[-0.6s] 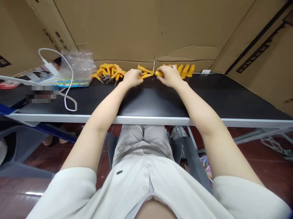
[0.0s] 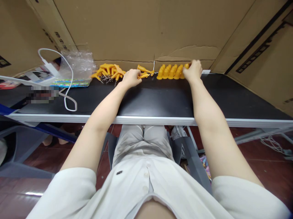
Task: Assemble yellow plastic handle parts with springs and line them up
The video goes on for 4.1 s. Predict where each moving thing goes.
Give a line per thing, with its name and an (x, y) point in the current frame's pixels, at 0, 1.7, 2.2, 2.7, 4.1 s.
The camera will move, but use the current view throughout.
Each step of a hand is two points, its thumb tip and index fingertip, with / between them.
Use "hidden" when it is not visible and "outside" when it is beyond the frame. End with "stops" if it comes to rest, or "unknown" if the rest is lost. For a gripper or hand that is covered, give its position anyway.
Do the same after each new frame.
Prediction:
yellow T-handle corkscrew: (142, 76) (125, 58) (109, 60) (108, 66) (112, 68)
left hand: (140, 80)/(142, 77) (131, 69)/(130, 62) (122, 69)/(117, 65) (119, 75)/(116, 67) (134, 80)/(133, 72)

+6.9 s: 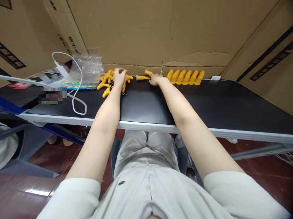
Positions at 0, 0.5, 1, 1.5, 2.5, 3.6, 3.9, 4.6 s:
yellow T-handle corkscrew: (148, 78) (152, 85) (157, 79) (147, 77) (144, 79) (144, 79) (144, 78) (144, 81)
yellow plastic sleeve: (140, 78) (145, 82) (159, 64) (161, 67) (156, 83) (156, 80) (157, 78) (156, 81)
left hand: (123, 72)/(126, 69) (135, 76)/(137, 74) (146, 76)/(145, 77) (147, 80)/(150, 79) (142, 83)/(145, 76) (143, 83)/(145, 77) (144, 83)/(145, 77) (143, 85)/(145, 79)
right hand: (150, 82)/(148, 76) (153, 86)/(152, 86) (155, 76)/(154, 74) (146, 71)/(150, 72) (152, 86)/(155, 84) (155, 83)/(155, 79) (154, 80)/(155, 76) (155, 84)/(154, 80)

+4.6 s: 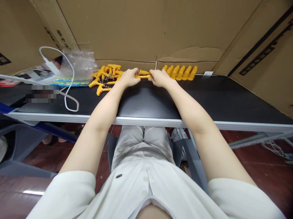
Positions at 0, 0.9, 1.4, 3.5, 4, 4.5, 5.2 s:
yellow T-handle corkscrew: (139, 77) (139, 77) (140, 78) (121, 59) (102, 54) (109, 69) hidden
yellow plastic sleeve: (151, 77) (151, 78) (153, 76) hidden hidden (169, 75) hidden
left hand: (138, 80)/(140, 75) (139, 81)/(140, 78) (138, 81)/(139, 78) (120, 65)/(123, 57) (110, 65)/(108, 58) (120, 76)/(115, 68) (117, 70)/(114, 67)

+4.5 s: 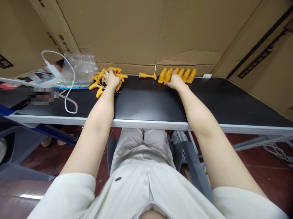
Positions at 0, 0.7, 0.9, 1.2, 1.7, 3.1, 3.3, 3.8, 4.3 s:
yellow T-handle corkscrew: (153, 77) (153, 77) (148, 76) (149, 77) (152, 80) (140, 76) (140, 76) (141, 77) (139, 73)
yellow plastic sleeve: (143, 75) (143, 75) (143, 75) (141, 78) (146, 64) (155, 76) (154, 76) (155, 78) (158, 74)
left hand: (120, 79)/(115, 71) (117, 73)/(115, 70) (119, 73)/(116, 70) (118, 71)/(118, 68) (131, 71)/(130, 70) (140, 79)/(142, 73) (139, 79)/(141, 73) (140, 80)/(143, 75) (137, 76)/(138, 71)
right hand: (165, 84)/(170, 74) (150, 81)/(150, 75) (149, 80)/(150, 74) (149, 81)/(147, 77) (148, 75)/(147, 70) (151, 80)/(153, 75) (152, 80)/(151, 74) (152, 81)/(152, 75) (155, 77)/(157, 75)

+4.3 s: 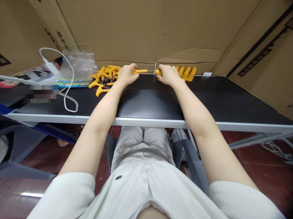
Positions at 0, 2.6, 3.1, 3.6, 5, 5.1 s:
yellow T-handle corkscrew: (139, 71) (127, 62) (138, 77) (138, 78) (141, 80) (141, 80)
yellow plastic sleeve: (158, 72) hidden (157, 79) (158, 79) (154, 80) (154, 79)
left hand: (137, 74)/(138, 69) (130, 64)/(127, 62) (136, 79)/(138, 73) (135, 81)/(137, 77) (139, 83)/(140, 80) (139, 83)/(140, 80)

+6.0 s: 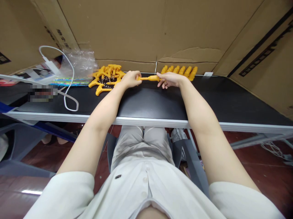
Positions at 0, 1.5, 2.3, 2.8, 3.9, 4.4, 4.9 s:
right hand: (153, 73)/(156, 80) (154, 82)/(156, 80) (154, 68)/(156, 84) (153, 75)/(156, 80) (153, 70)/(157, 82) (153, 77)/(156, 79) (153, 76)/(156, 80)

